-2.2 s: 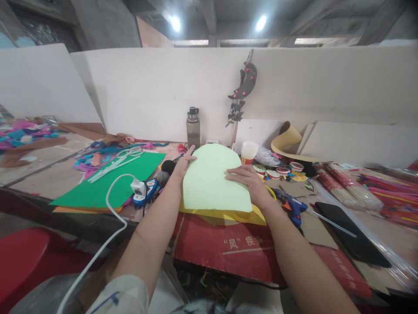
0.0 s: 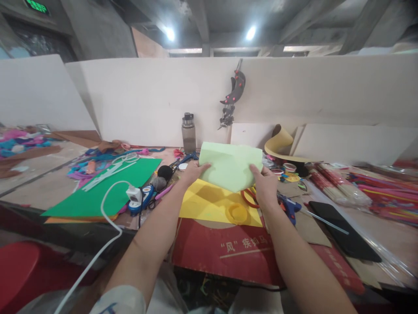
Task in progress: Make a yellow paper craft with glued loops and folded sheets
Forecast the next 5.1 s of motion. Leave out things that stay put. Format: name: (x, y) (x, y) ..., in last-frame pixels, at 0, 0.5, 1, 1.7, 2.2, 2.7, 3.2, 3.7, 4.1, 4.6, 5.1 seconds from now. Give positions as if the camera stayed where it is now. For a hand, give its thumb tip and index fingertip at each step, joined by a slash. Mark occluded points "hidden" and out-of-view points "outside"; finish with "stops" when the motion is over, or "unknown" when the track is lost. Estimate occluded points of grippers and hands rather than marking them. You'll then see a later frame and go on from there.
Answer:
light green paper sheet: (230, 165) (220, 160) (220, 159) (223, 164) (227, 173) (227, 170) (230, 163) (226, 159) (229, 157) (218, 147) (222, 150)
left hand: (213, 165)/(211, 167) (203, 157)/(203, 155) (201, 155)/(202, 155) (207, 161)/(206, 158) (210, 164)/(208, 164) (198, 153)/(205, 162) (223, 168)/(223, 161) (216, 161)/(216, 160) (234, 180)/(234, 173) (222, 169)/(220, 164) (222, 173)/(221, 168)
right hand: (251, 165)/(251, 169) (246, 167)/(241, 166) (237, 172)/(241, 170) (243, 168)/(246, 165) (249, 165)/(248, 168) (256, 163)/(255, 172) (261, 164)/(262, 178) (256, 164)/(258, 177) (261, 163)/(260, 175) (262, 162)/(257, 168) (248, 166)/(245, 169)

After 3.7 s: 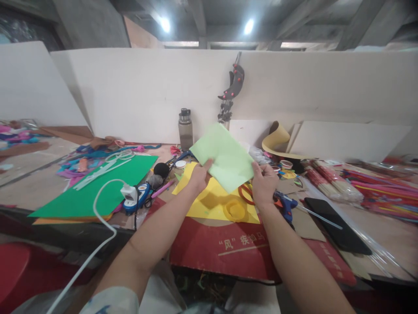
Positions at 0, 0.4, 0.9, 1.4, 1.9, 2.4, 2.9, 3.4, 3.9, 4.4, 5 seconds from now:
light green paper sheet: (223, 157) (227, 154) (216, 145) (220, 147) (211, 152) (206, 156) (206, 159) (219, 174) (224, 186) (223, 188) (230, 184)
left hand: (214, 158)/(214, 157) (232, 178)/(232, 171) (220, 167)/(217, 162) (220, 171)/(219, 166) (199, 149)/(200, 150) (185, 143)/(188, 143) (188, 143)/(188, 144) (206, 149)/(205, 150) (213, 153)/(215, 156) (209, 150)/(212, 154) (223, 162)/(223, 165)
right hand: (254, 162)/(256, 175) (259, 161)/(258, 173) (260, 159)/(255, 165) (246, 163)/(243, 166) (236, 167)/(235, 174) (228, 173)/(230, 181) (226, 177)/(226, 171) (235, 168)/(235, 176) (243, 165)/(239, 168) (240, 166)/(238, 170) (249, 164)/(246, 168)

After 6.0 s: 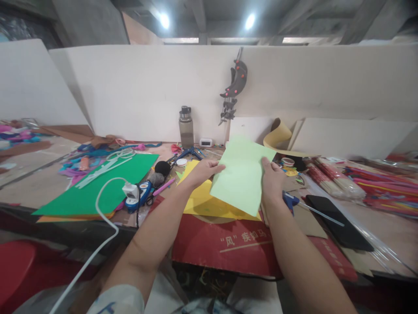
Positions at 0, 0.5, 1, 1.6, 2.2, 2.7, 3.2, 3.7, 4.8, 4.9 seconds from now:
light green paper sheet: (242, 174) (230, 157) (239, 153) (244, 150) (232, 147) (228, 148) (228, 144) (221, 145) (217, 166) (215, 171)
left hand: (227, 168)/(225, 174) (217, 163)/(215, 166) (226, 168)/(224, 170) (225, 168)/(215, 172) (210, 154)/(208, 159) (205, 154)/(204, 159) (207, 153)/(205, 158) (205, 152)/(204, 155) (217, 164)/(219, 161) (216, 162)/(216, 159)
right hand: (263, 157)/(260, 165) (239, 166)/(238, 165) (247, 164)/(245, 165) (252, 162)/(250, 163) (229, 171)/(233, 171) (224, 179)/(230, 180) (231, 173)/(236, 179) (232, 172)/(235, 181) (225, 162)/(221, 163) (226, 160)/(224, 163)

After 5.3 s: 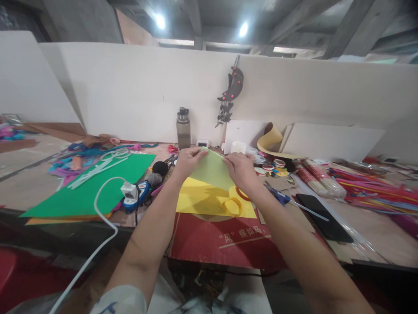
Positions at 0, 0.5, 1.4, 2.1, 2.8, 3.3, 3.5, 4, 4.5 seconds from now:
light green paper sheet: (212, 169) (209, 162) (220, 157) (222, 153) (214, 161) (210, 164) (205, 170) (203, 171) (208, 167)
left hand: (208, 152)/(204, 158) (185, 138)/(184, 147) (204, 154)/(203, 154) (204, 154)/(205, 154) (201, 146)/(203, 144) (199, 146)/(199, 150) (203, 149)/(201, 149) (208, 153)/(206, 153) (212, 141)/(210, 146)
right hand: (227, 158)/(223, 163) (249, 155)/(246, 162) (239, 161)/(238, 162) (241, 162)/(242, 165) (229, 169)/(229, 168) (227, 170)/(229, 173) stops

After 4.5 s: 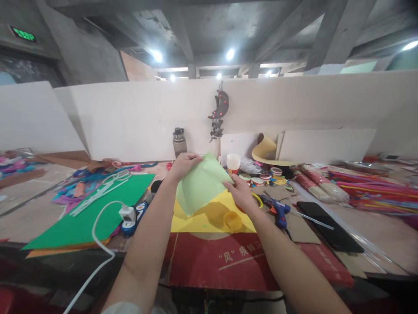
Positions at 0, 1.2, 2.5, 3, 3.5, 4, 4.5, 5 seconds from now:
light green paper sheet: (202, 183) (206, 200) (221, 199) (218, 204) (214, 188) (217, 171) (226, 171) (221, 179)
left hand: (204, 158)/(203, 163) (212, 169)/(211, 176) (214, 185)/(210, 189) (215, 187)/(210, 192) (202, 180)/(200, 183) (202, 170)/(200, 175) (208, 171)/(206, 176) (209, 175)/(208, 178)

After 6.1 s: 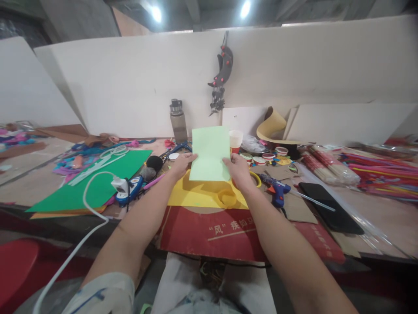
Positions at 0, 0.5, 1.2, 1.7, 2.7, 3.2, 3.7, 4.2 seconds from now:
right hand: (222, 158)/(222, 159) (221, 161)/(222, 163) (220, 162)/(223, 166) (221, 160)/(224, 169) (219, 163)/(221, 165) (219, 162)/(220, 164) (219, 162)/(221, 164) (216, 164)/(217, 167)

